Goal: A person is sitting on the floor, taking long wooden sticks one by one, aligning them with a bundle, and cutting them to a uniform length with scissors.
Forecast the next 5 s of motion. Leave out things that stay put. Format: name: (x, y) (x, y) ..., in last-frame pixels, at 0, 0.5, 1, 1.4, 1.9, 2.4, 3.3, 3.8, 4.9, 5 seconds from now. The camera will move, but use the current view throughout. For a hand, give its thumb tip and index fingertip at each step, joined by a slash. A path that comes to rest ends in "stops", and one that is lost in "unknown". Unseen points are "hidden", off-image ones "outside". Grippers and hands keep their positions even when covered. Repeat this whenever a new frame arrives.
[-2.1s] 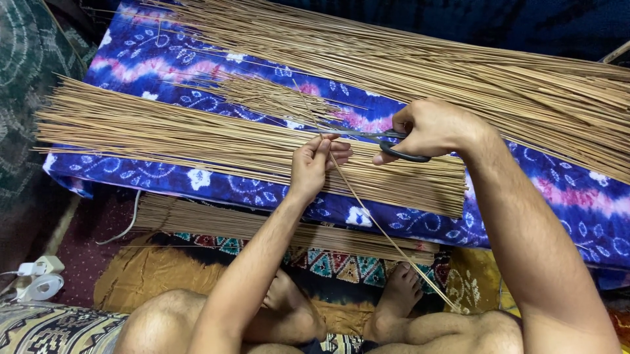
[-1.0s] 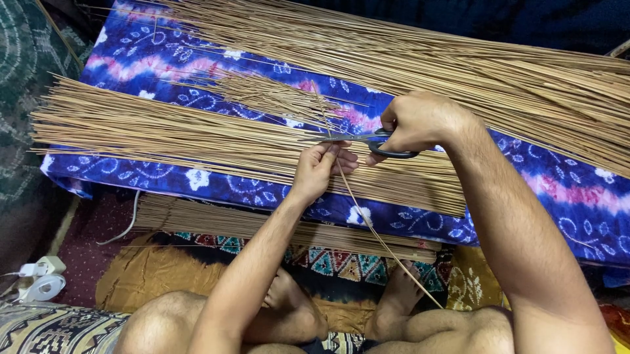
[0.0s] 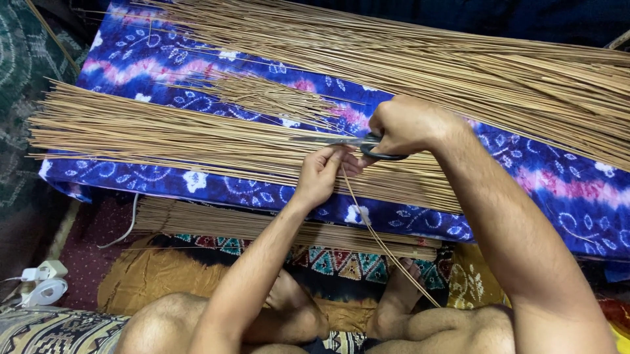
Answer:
black-handled scissors: (358, 143) (407, 119) (400, 123) (415, 129) stops
thin wooden sticks: (374, 234) (380, 229) (385, 229) (395, 214) (422, 226) (437, 214) (407, 179) (356, 170) (266, 134) (268, 133)
left hand: (341, 148)/(356, 147) (325, 142)/(339, 137) (317, 137)/(331, 129) (279, 118)/(290, 108) (316, 139)/(275, 105) (344, 173)/(346, 174) (317, 156)/(316, 154) (339, 169)/(337, 168) (288, 137)/(287, 136) (286, 136)/(284, 135)
right hand: (362, 167)/(387, 148) (421, 134)/(426, 122) (410, 124)/(412, 124) (369, 186)/(362, 199) (372, 196)/(371, 208) (378, 196)/(375, 205) (403, 178)/(401, 185) (391, 181)/(388, 187) (468, 170)/(463, 168) (465, 172)/(463, 169)

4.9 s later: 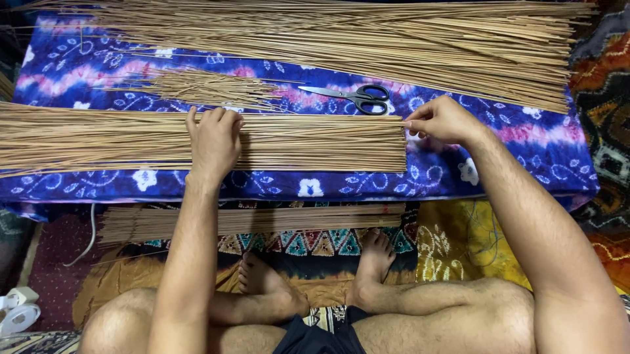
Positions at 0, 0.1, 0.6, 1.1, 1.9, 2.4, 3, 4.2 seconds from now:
left hand: (241, 124)/(240, 123) (239, 123)/(237, 123) (233, 126)/(231, 124) (233, 128)/(230, 122) (253, 131)/(251, 125) (253, 130)/(251, 125) (265, 140)/(263, 135) (268, 102)/(264, 99)
right hand: (411, 129)/(407, 129) (409, 132)/(408, 130) (408, 128)/(405, 122) (406, 132)/(403, 126) (409, 141)/(408, 138) (407, 151)/(407, 148) (407, 153)/(409, 149) (327, 86)/(331, 81)

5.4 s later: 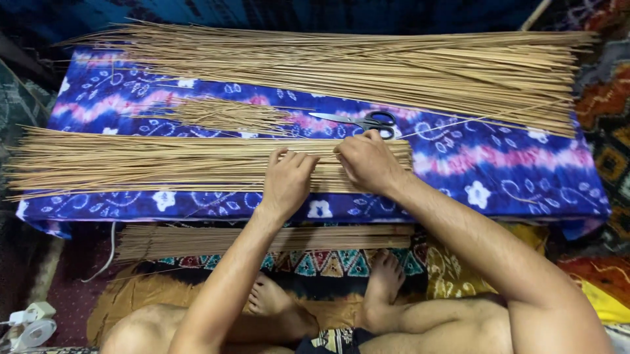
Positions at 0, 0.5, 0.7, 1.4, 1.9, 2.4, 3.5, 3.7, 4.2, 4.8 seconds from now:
thin wooden sticks: (359, 147) (324, 138) (336, 153) (268, 140) (228, 137) (229, 138) (230, 141) (234, 142) (233, 146) (234, 160)
left hand: (313, 166)/(317, 160) (266, 154)/(271, 152) (303, 162)/(308, 159) (263, 144)/(267, 142) (274, 141)/(279, 141) (265, 143)/(267, 143) (262, 141)/(265, 141) (264, 136)/(265, 136) (269, 138)/(270, 139) (296, 157)/(298, 159)
right hand: (340, 159)/(342, 158) (398, 141)/(399, 136) (363, 158)/(364, 158) (395, 141)/(400, 139) (396, 141)/(393, 132) (404, 141)/(400, 136) (406, 130)/(403, 126) (413, 109)/(417, 100) (409, 111)/(420, 99) (380, 122)/(387, 106)

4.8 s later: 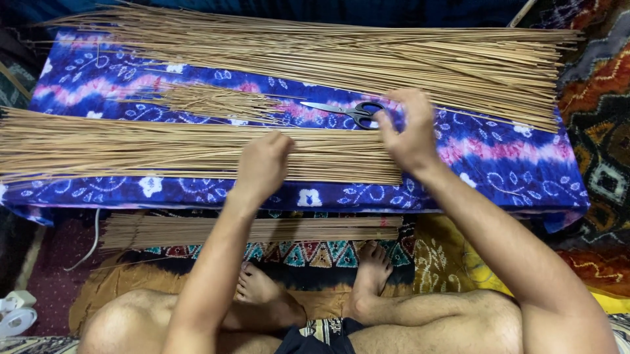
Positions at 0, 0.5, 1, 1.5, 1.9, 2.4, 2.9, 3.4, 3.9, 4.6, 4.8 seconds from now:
thin wooden sticks: (226, 149) (270, 152) (321, 158) (357, 153) (383, 176) (423, 195) (442, 202) (415, 198) (410, 207) (332, 203) (318, 191)
left hand: (291, 148)/(292, 151) (310, 157)/(307, 158) (315, 162)/(315, 165) (280, 143)/(280, 145) (310, 157)/(308, 156) (319, 164)/(318, 164) (292, 149)/(290, 147) (241, 137)/(238, 136) (291, 148)/(286, 135) (237, 132)/(239, 119) (255, 137)/(259, 128)
right hand: (377, 115)/(384, 99) (350, 163)/(340, 160) (336, 170)/(332, 169) (356, 163)/(355, 164) (343, 172)/(340, 174) (334, 173)/(333, 174) (328, 166)/(324, 167) (279, 151)/(277, 155) (317, 166)/(313, 168) (325, 203)/(322, 210) (338, 201)/(338, 209)

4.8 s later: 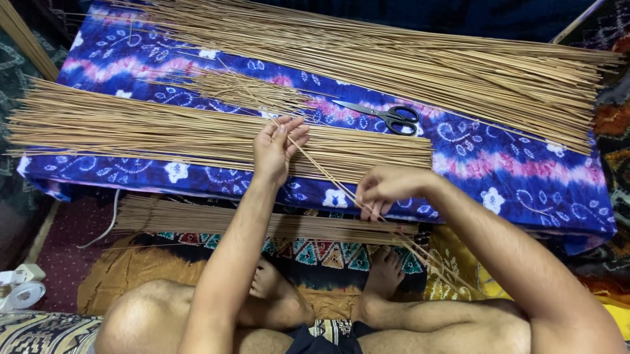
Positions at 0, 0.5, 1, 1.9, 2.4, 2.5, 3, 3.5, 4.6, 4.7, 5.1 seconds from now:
black-handled scissors: (384, 116) (382, 117) (384, 112) (334, 140) (335, 142) (335, 141) (335, 142) (340, 141) (387, 118) stops
thin wooden sticks: (340, 185) (347, 205) (346, 210) (346, 219) (347, 220) (347, 220) (349, 222) (352, 228) (373, 210) (370, 201) (361, 191)
left hand: (281, 126)/(286, 117) (299, 144)/(305, 139) (303, 150)/(311, 143) (310, 154)/(320, 145) (313, 156)/(323, 146) (315, 157)/(325, 147) (314, 158)/(324, 148) (312, 158)/(322, 149) (292, 136)/(297, 129) (281, 128)/(285, 121) (236, 124)/(237, 115)
right hand: (361, 197)/(359, 205) (402, 126)/(403, 118) (402, 123)/(407, 111) (342, 155)/(365, 148) (340, 155)/(364, 150) (340, 154)/(363, 150) (346, 156)/(365, 150) (342, 159)/(361, 146) (348, 136)/(355, 144) (332, 158)/(335, 170) (342, 177)/(337, 186)

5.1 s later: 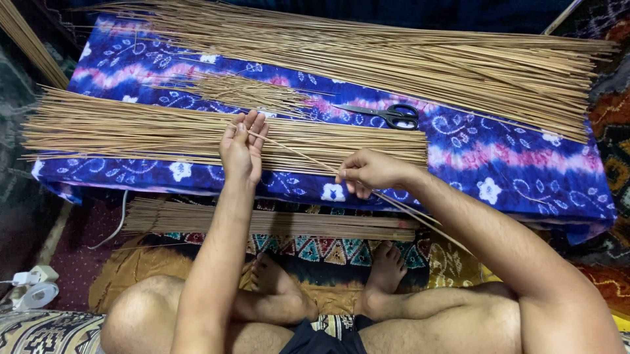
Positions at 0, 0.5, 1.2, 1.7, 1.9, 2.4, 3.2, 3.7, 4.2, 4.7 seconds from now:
thin wooden sticks: (362, 187) (458, 214) (402, 166) (383, 169) (349, 157) (310, 153) (247, 139) (248, 131) stops
left hand: (240, 126)/(242, 117) (331, 167)/(327, 165) (263, 146)/(267, 143) (321, 162)/(321, 162) (294, 152)/(294, 150) (304, 156)/(305, 156) (290, 145)/(290, 143) (289, 141)/(289, 141) (290, 139)/(289, 137) (291, 145)/(288, 144)
right hand: (343, 173)/(339, 182) (329, 176)/(334, 184) (377, 165)/(378, 174) (345, 169)/(347, 177) (365, 165)/(365, 172) (360, 165)/(359, 171) (401, 159)/(399, 165) (431, 153)/(426, 148) (426, 157)/(425, 150) (426, 159)/(425, 151)

